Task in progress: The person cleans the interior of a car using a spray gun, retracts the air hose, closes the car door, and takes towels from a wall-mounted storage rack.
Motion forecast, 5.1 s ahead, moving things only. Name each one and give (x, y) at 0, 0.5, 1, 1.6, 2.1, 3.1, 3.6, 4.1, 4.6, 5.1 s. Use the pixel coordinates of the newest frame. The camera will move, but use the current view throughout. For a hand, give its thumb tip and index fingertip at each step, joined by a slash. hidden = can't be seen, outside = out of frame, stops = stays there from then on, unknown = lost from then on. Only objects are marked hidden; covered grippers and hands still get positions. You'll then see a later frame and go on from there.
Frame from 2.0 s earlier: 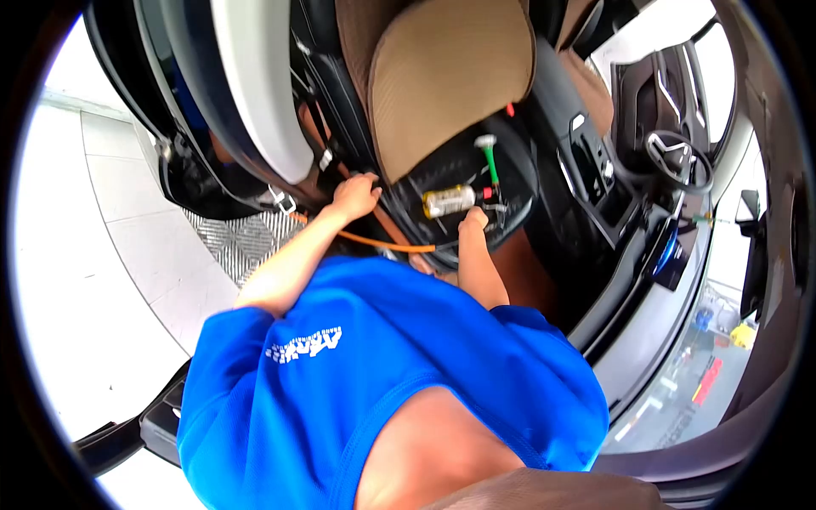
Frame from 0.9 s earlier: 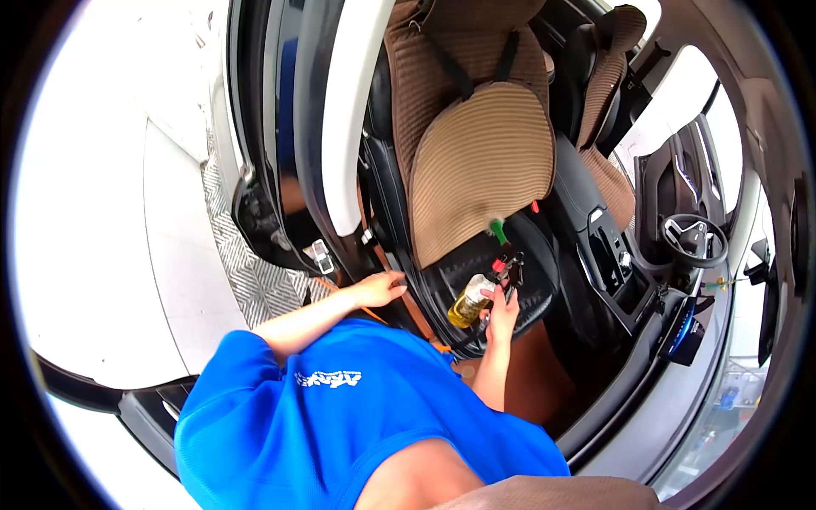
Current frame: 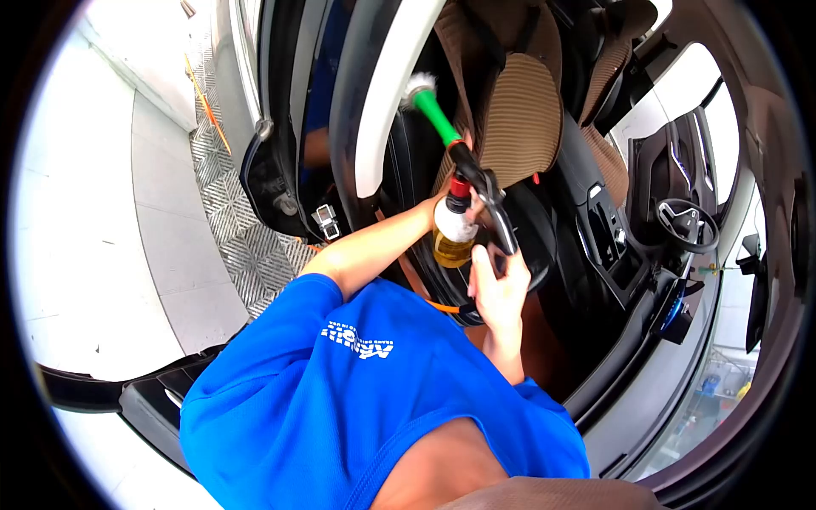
spray gun with green brush nozzle and bottle: (463, 187) (454, 162) (447, 171) (451, 228) (444, 254) (489, 278) (532, 224) (564, 179) (587, 145) (584, 123)
orange air hose: (445, 307) (431, 290) (428, 287) (447, 312) (419, 287) (364, 236) (465, 213) (541, 196) (591, 185) (573, 167)
beige and brown ribbed seat cover: (516, 115) (522, 119) (518, 118) (505, 122) (526, 108) (455, 130) stops
left hand: (480, 176)/(481, 156) (452, 152)/(466, 147) (450, 162)/(463, 169) (442, 142)/(422, 115) (519, 125)/(477, 116) (482, 133)/(458, 91) unknown
right hand: (478, 247)/(483, 227) (457, 192)/(467, 172) (455, 220)/(465, 194) (451, 239)/(457, 221) (450, 280)/(454, 263) (494, 312)/(497, 299) unknown

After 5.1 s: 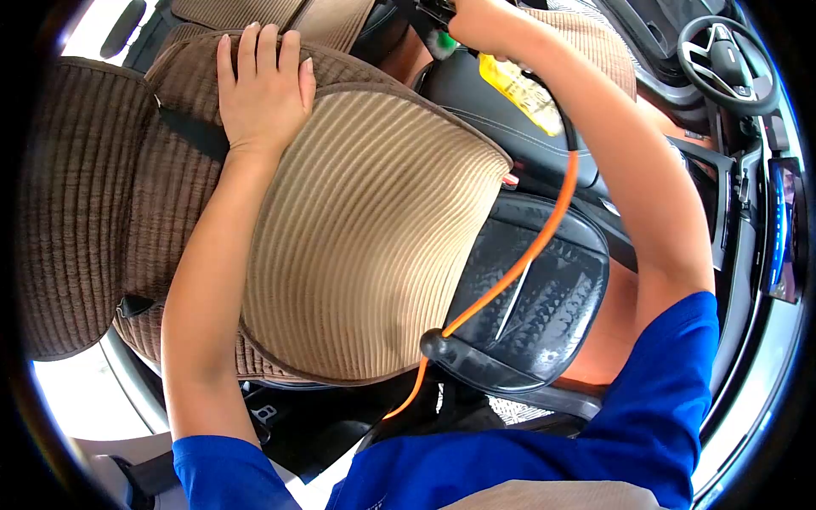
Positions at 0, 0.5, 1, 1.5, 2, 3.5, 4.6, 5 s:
spray gun with green brush nozzle and bottle: (495, 66) (524, 48) (570, 66) (601, 122) (640, 192) (555, 123) (595, 273) (539, 254)
orange air hose: (516, 270) (539, 284) (574, 306) (579, 350) (601, 399) (557, 363) (507, 414) (501, 400)
right hand: (465, 28)/(466, 28) (519, 34)/(523, 39) (589, 68)/(587, 60) (640, 132)/(634, 118) (684, 205)/(678, 186) (599, 138)/(591, 128) (596, 316)/(614, 282) (543, 305)/(561, 271)

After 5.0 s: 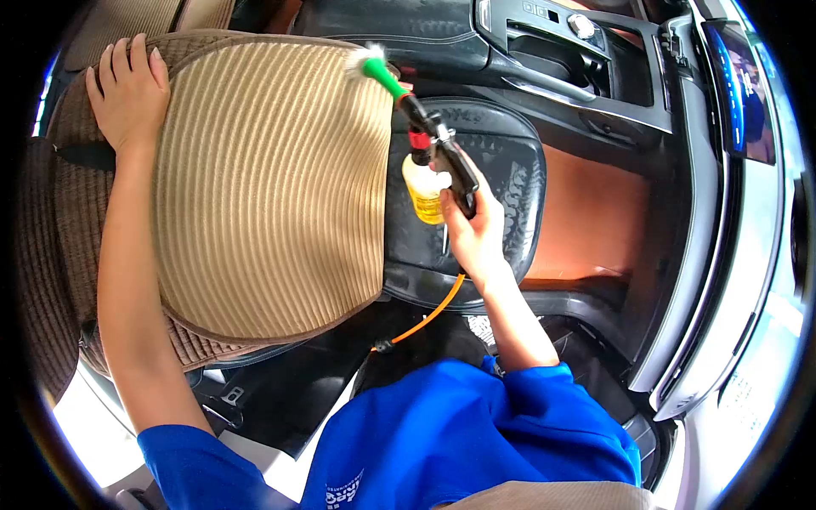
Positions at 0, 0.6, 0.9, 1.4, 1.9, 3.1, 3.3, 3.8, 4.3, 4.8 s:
spray gun with green brush nozzle and bottle: (423, 140) (449, 132) (455, 134) (481, 144) (469, 134) (516, 155) (559, 172) (574, 140) (557, 130) (579, 156)
orange air hose: (433, 314) (436, 317) (445, 307) (458, 315) (445, 309) (434, 316) (468, 319) (539, 269) (546, 263) (537, 272)
left hand: (149, 50)/(136, 37) (149, 50)/(137, 37) (150, 51)/(137, 36) (151, 49)/(141, 33) (153, 44)/(142, 32) (152, 47)/(141, 30) (177, 46)/(168, 23) (487, 152)/(430, 128) stops
right hand: (448, 195)/(455, 152) (454, 157)/(464, 131) (469, 161)/(468, 155) (484, 175)/(480, 158) (462, 156)/(482, 139) (501, 174)/(515, 164) (568, 194)/(572, 186) (599, 159)/(598, 157) (592, 150)/(583, 146) (605, 174)/(602, 171)

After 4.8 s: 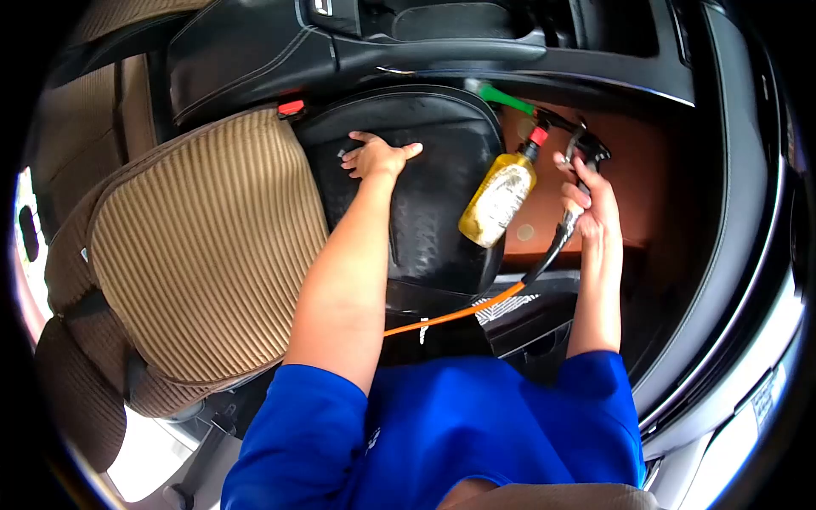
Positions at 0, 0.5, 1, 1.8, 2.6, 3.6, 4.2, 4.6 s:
spray gun with green brush nozzle and bottle: (538, 136) (578, 147) (620, 156) (604, 168) (617, 179) (572, 163) (524, 124) (576, 124)
orange air hose: (465, 312) (478, 296) (484, 281) (503, 290) (525, 286) (526, 291) (526, 276) (527, 281)
right hand: (581, 161)/(577, 156) (608, 165)/(603, 167) (618, 163)/(626, 157) (612, 181)/(617, 177) (612, 207)/(620, 198) (584, 199)/(591, 187) (549, 159)/(551, 131) (567, 149)/(587, 120)

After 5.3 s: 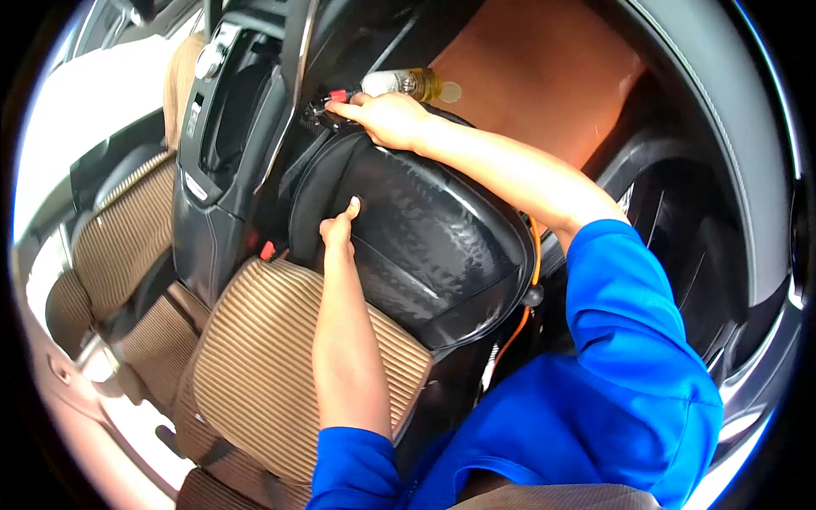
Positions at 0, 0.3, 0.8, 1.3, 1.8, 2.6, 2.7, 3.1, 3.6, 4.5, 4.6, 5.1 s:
spray gun with green brush nozzle and bottle: (340, 97) (379, 55) (351, 113) (364, 112) (393, 71) (342, 137) (339, 153) (353, 168) (488, 50) (557, 133) (561, 134) (566, 117)
orange air hose: (537, 261) (541, 264) (542, 268) (541, 271) (543, 263) (524, 238) (521, 245) (523, 287) (538, 242) (561, 298) (564, 290) (557, 276)
left hand: (358, 198)/(340, 220) (358, 196)/(338, 219) (359, 196)/(335, 222) (359, 196)/(341, 218) (357, 198)/(341, 219) (357, 197)/(335, 220) (357, 198)/(336, 220) (358, 199)/(328, 227) (357, 199)/(324, 230) (428, 13)/outside (431, 12)/outside (442, 3)/outside
right hand: (371, 125)/(331, 108) (393, 96)/(363, 66) (382, 127)/(342, 117) (405, 117)/(369, 100) (430, 82)/(395, 61) (396, 137)/(353, 125) (402, 145)/(352, 138) (431, 174)/(374, 155) (507, 83)/(501, 45) (587, 174)/(585, 139) (589, 176)/(589, 141) (594, 164)/(596, 139)

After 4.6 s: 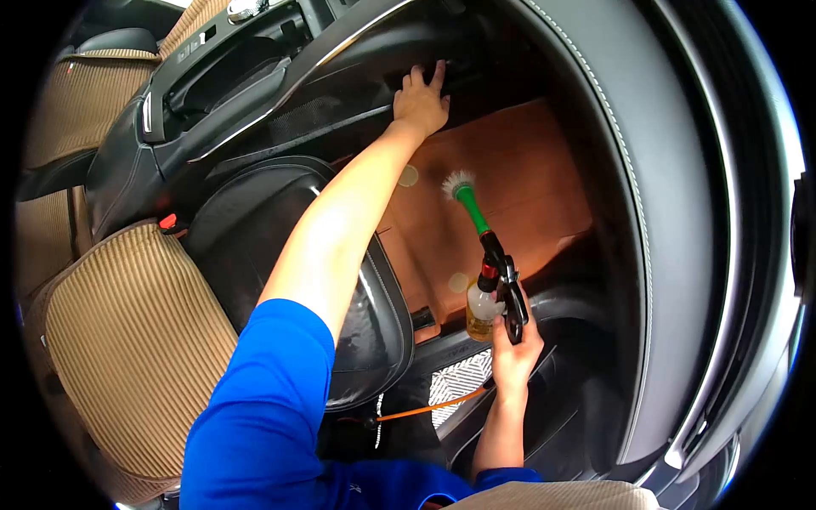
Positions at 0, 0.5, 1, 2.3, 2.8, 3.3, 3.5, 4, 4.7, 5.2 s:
spray gun with green brush nozzle and bottle: (492, 270) (504, 256) (499, 260) (443, 143) (434, 195) (360, 179) (365, 170) (392, 193) (418, 178) (510, 146)
orange air hose: (433, 407) (430, 391) (422, 398) (412, 333) (413, 372) (426, 299) (430, 285) (436, 323) (432, 305) (469, 293)
left hand: (446, 99)/(436, 63) (460, 97)/(446, 65) (451, 99)/(450, 62) (345, 193)/(348, 192) (347, 193)/(350, 192) (349, 195)/(353, 189) (349, 197)/(354, 188) (350, 196)/(354, 189) stops
right hand: (500, 317)/(514, 287) (509, 307)/(521, 286) (502, 317)/(519, 291) (440, 178)/(456, 143) (451, 229)/(453, 197) (380, 185)/(379, 169) (387, 178)/(387, 167) (418, 209)/(410, 193) (434, 193)/(433, 182) (512, 158)/(520, 145)

